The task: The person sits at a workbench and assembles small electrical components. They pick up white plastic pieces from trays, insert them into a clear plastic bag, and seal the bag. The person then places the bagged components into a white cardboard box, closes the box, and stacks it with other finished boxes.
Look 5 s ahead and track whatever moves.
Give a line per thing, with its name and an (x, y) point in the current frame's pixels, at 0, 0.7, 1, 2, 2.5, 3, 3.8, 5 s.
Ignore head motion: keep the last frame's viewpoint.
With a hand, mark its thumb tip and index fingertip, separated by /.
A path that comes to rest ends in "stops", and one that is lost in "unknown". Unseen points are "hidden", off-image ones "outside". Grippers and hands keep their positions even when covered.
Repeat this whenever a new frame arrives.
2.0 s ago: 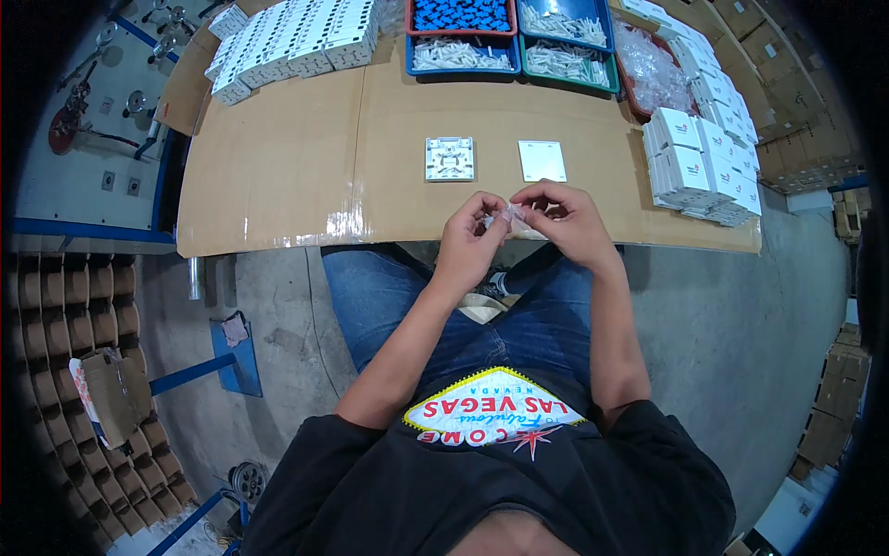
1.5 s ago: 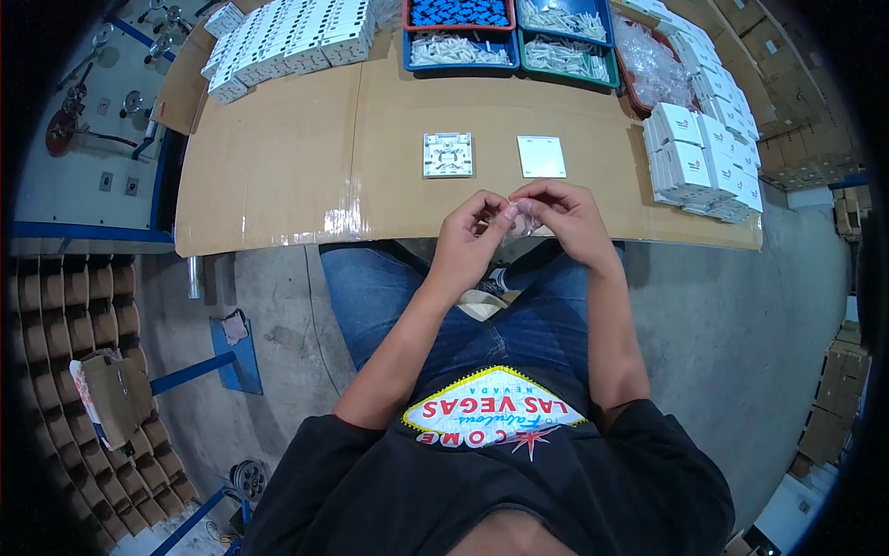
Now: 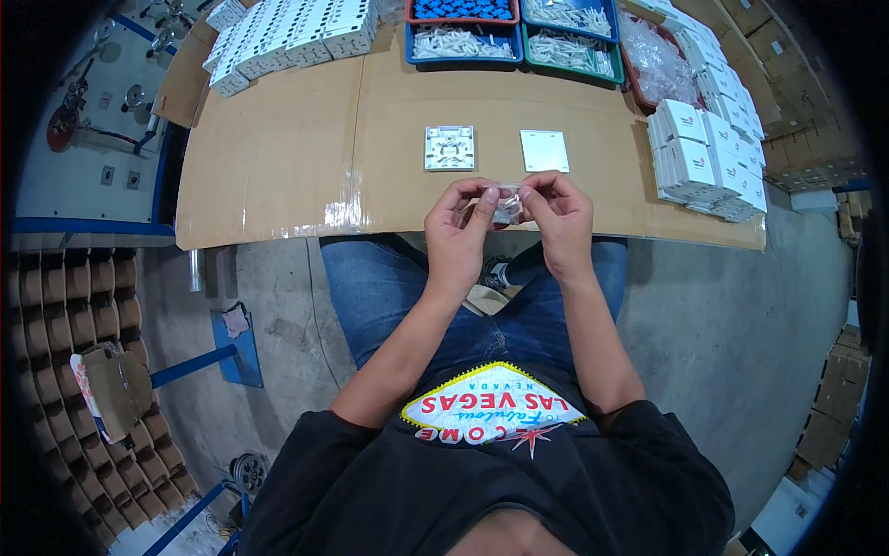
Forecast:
right hand: (522, 189)/(520, 184) (517, 194)/(516, 189) (514, 196)/(513, 189) (513, 200)/(512, 195) (514, 197)/(513, 194) (510, 199)/(510, 194) stops

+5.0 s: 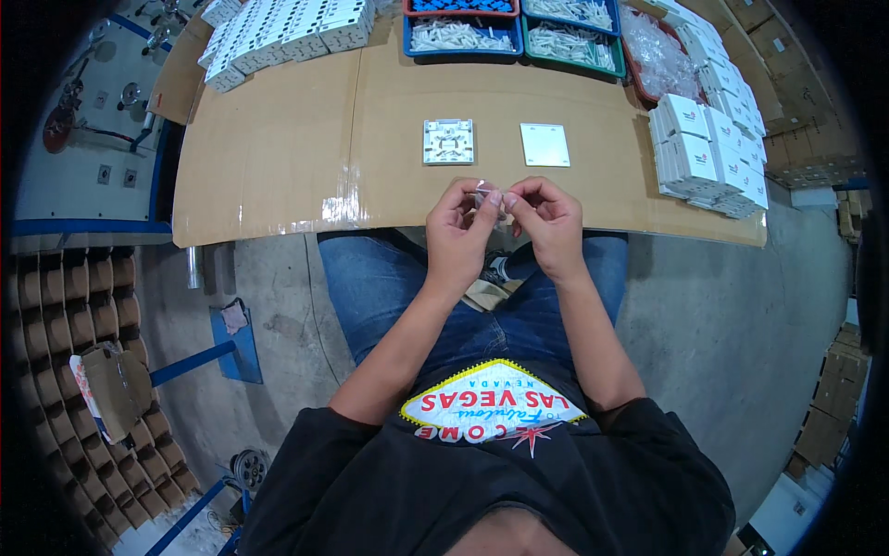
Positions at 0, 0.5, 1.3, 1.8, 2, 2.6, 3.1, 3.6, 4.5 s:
small clear plastic bag of white parts: (490, 202) (488, 204) (489, 206) (499, 203) (484, 211) (452, 151) (450, 144) (451, 143) (447, 149)
left hand: (495, 197)/(494, 189) (498, 196)/(497, 189) (474, 185)/(492, 186) (472, 199)/(497, 218) (468, 202)/(487, 216) (447, 159)/(442, 144) (445, 152)/(437, 142) (444, 145)/(440, 139) (458, 171)/(443, 151)
right hand: (508, 196)/(507, 193) (509, 196)/(507, 192) (506, 193)/(507, 191) (509, 203)/(505, 198) (497, 209)/(494, 204) (469, 167)/(469, 155) (467, 149)/(468, 143) (467, 149)/(467, 144) (469, 154)/(470, 156)

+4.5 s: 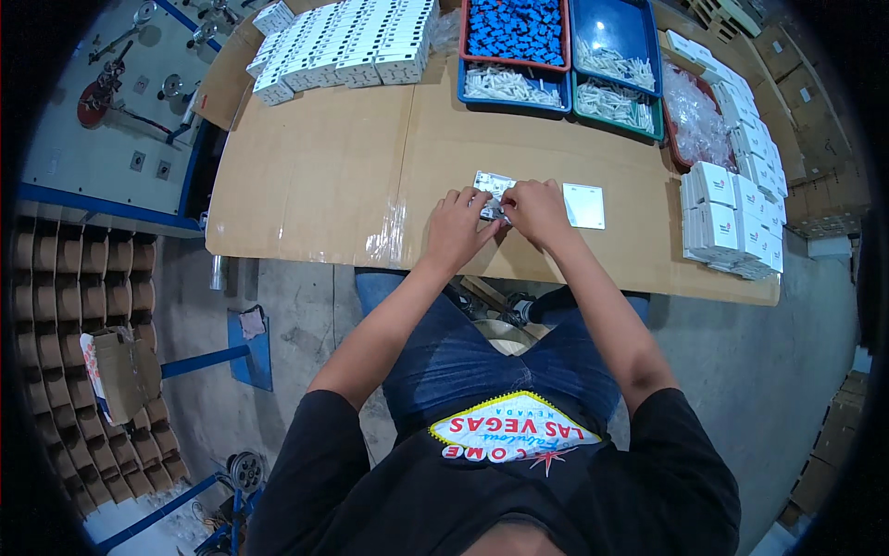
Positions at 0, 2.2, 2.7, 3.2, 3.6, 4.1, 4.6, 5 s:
small blue connector: hidden hidden hidden (536, 4) (585, 57) (576, 142) (506, 180) (488, 181)
left hand: (500, 223)/(488, 202) (509, 233)/(482, 181) (510, 233)/(484, 181) (505, 232)/(479, 180) stops
right hand: (511, 207)/(511, 208) outside outside (541, 20)/outside (613, 73)/(564, 50) (602, 153)/(568, 122) (506, 193)/(513, 179) (496, 194)/(497, 179)

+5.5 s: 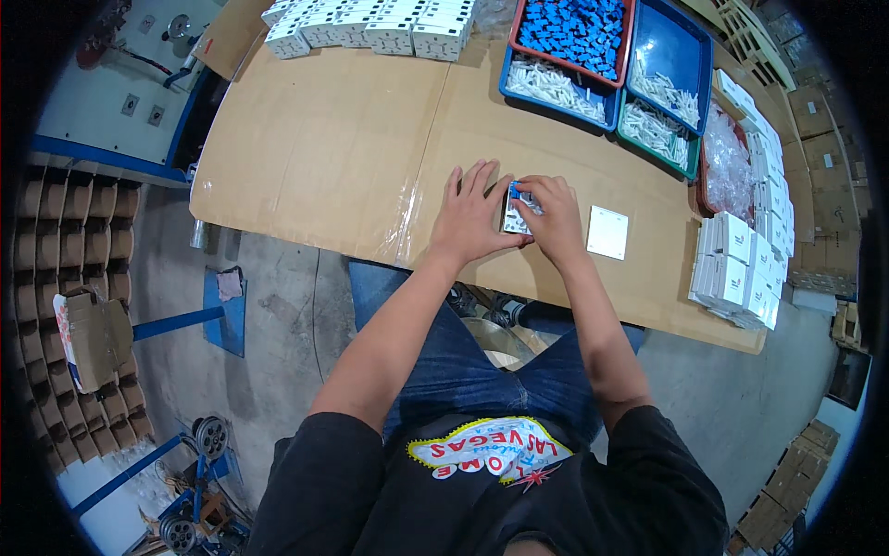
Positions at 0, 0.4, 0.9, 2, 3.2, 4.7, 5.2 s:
small clear plastic bag of white parts: (530, 214) (530, 214) (530, 214) (520, 266) hidden hidden hidden
white square plastic box base: (522, 210) (522, 210) (522, 210) (524, 269) (533, 293) (526, 295) (537, 309)
white square lid with logo: (607, 232) (607, 232) (599, 227) (603, 271) (553, 304) (543, 303) (555, 308)
small blue connector: (514, 189) (513, 189) (513, 189) (548, 257) hidden hidden hidden
left hand: (526, 239)/(508, 175) (522, 236)/(508, 177) (525, 237)/(505, 175) (498, 253)/(535, 231) (524, 262)/(552, 269) (516, 269)/(541, 272) (521, 271)/(560, 277)
right hand: (519, 206)/(521, 191) (535, 210)/(540, 188) (603, 240)/(624, 241) (646, 260)/(614, 228) (523, 322)/(544, 273) (516, 324)/(528, 275) (546, 321)/(546, 283)

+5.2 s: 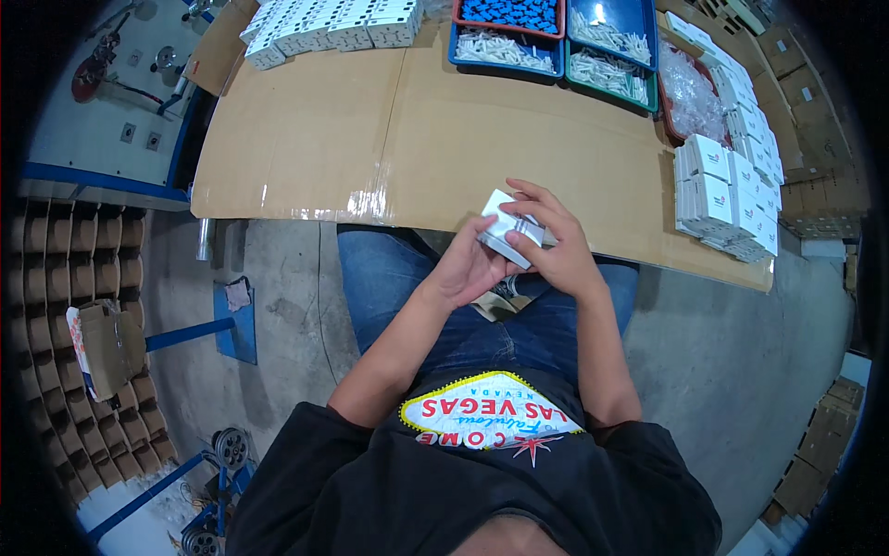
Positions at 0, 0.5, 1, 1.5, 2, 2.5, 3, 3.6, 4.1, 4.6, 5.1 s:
white square plastic box base: (504, 238) (496, 244) (497, 239) (494, 243) (481, 247) (478, 250) (471, 248) (465, 225) (468, 225) (474, 230) (473, 231)
white square lid with logo: (514, 225) (502, 225) (502, 208) (496, 216) (486, 232) (480, 237) (473, 233) (478, 220) (477, 221) (484, 226) (484, 227)
left hand: (479, 201)/(523, 206) (451, 196)/(516, 207) (454, 203)/(512, 203) (465, 213)/(507, 211) (460, 220)/(500, 218) (447, 213)/(497, 216) (434, 205)/(491, 208) (428, 193)/(475, 174) (439, 201)/(478, 172) (443, 202)/(488, 176) (442, 205)/(488, 176)
right hand: (512, 246)/(506, 208) (515, 246)/(503, 218) (510, 213)/(499, 209) (502, 224)/(493, 219) (492, 240)/(481, 229) (492, 251)/(477, 228) (497, 255)/(475, 233) (478, 265)/(485, 203) (481, 268)/(487, 204) (488, 273)/(491, 211) (489, 275)/(492, 213)

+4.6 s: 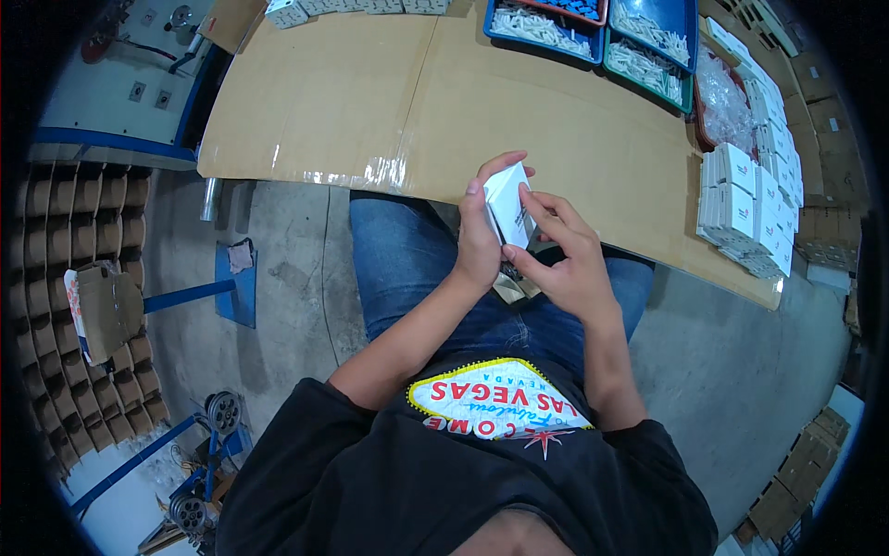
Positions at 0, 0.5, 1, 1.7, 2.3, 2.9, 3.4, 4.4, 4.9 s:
white square plastic box base: (501, 210) (501, 211) (502, 206) (531, 181) (537, 183) (531, 212) (529, 217) (528, 196) (530, 218)
white square lid with logo: (513, 207) (512, 208) (514, 206) (540, 180) (532, 189) (528, 228) (528, 229) (522, 210) (526, 231)
left hand: (472, 177)/(521, 155) (472, 180)/(521, 155) (519, 198)/(523, 151) (526, 186)/(528, 176) (506, 188)/(525, 176) (518, 239)/(528, 186) (513, 236)/(525, 203) (487, 207)/(497, 179) (518, 239)/(520, 196)
right hand: (512, 257)/(521, 192) (512, 259)/(522, 195) (516, 255)/(529, 188) (537, 221)/(568, 175) (521, 232)/(526, 212) (543, 243)/(544, 214) (544, 245)/(557, 202) (543, 233)/(555, 192) (537, 248)/(548, 213)

